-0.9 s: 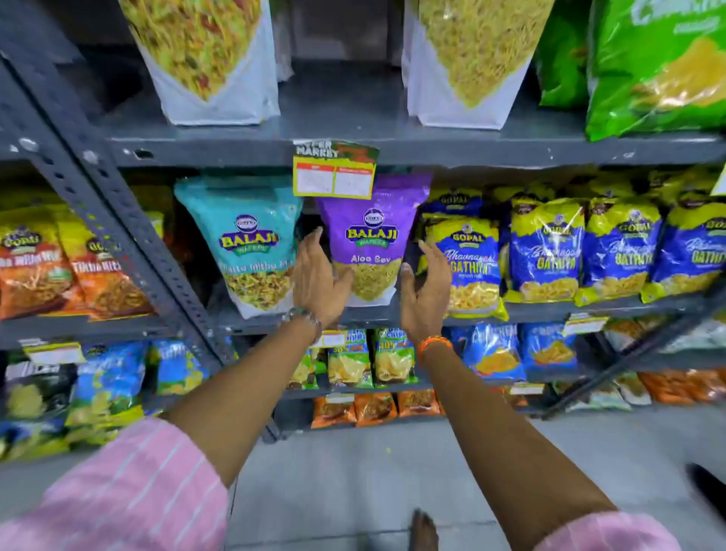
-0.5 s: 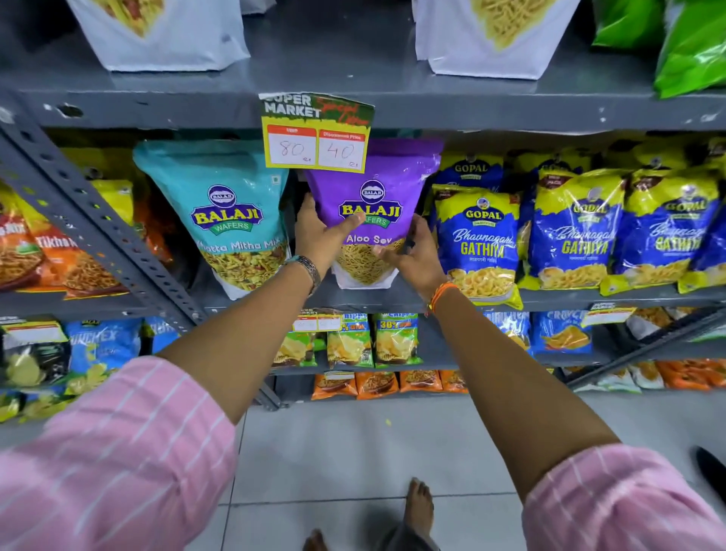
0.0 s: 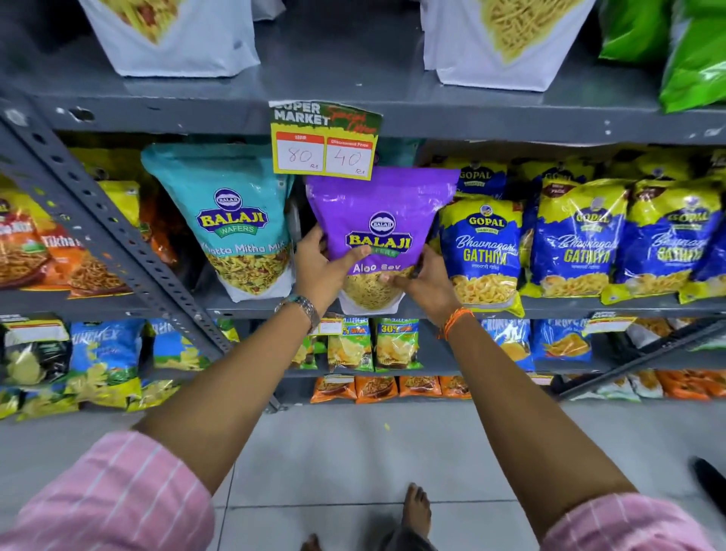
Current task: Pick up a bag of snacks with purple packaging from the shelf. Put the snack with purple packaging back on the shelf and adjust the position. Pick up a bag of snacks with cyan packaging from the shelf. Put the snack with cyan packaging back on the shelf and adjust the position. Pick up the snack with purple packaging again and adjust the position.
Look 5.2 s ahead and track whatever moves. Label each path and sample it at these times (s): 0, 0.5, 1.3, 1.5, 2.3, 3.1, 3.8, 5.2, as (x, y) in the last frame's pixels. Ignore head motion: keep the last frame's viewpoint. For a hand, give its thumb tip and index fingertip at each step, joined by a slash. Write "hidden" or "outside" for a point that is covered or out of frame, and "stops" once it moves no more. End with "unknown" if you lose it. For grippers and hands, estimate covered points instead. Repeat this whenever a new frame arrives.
purple Balaji Aloo Sev snack bag: (378, 241) (370, 303) outside outside outside stops
cyan Balaji Khatta Mitha Mix snack bag: (172, 28) (172, 28) (172, 28) (172, 28) outside outside (348, 309) (368, 238)
left hand: (368, 249)/(348, 226) (355, 314)/(330, 283) outside outside outside outside (332, 300)/(321, 269) (361, 239)/(331, 209)
right hand: (380, 277)/(397, 246) (381, 353)/(394, 307) outside outside (158, 9)/outside (122, 35)/outside (371, 339)/(365, 292) (378, 270)/(401, 223)

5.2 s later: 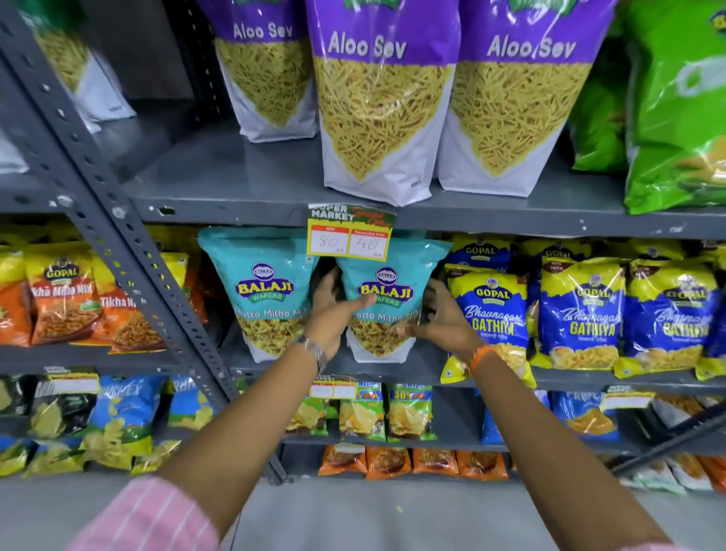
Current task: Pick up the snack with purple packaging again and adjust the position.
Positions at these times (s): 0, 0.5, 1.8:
purple Balaji Aloo Sev snack bag: (382, 70) (382, 70) (232, 41)
left hand: (378, 302)/(351, 272) (320, 153)/(299, 122) (187, 86)/(186, 77)
right hand: (393, 332)/(417, 286) (420, 179)/(466, 140) (268, 144)/(287, 110)

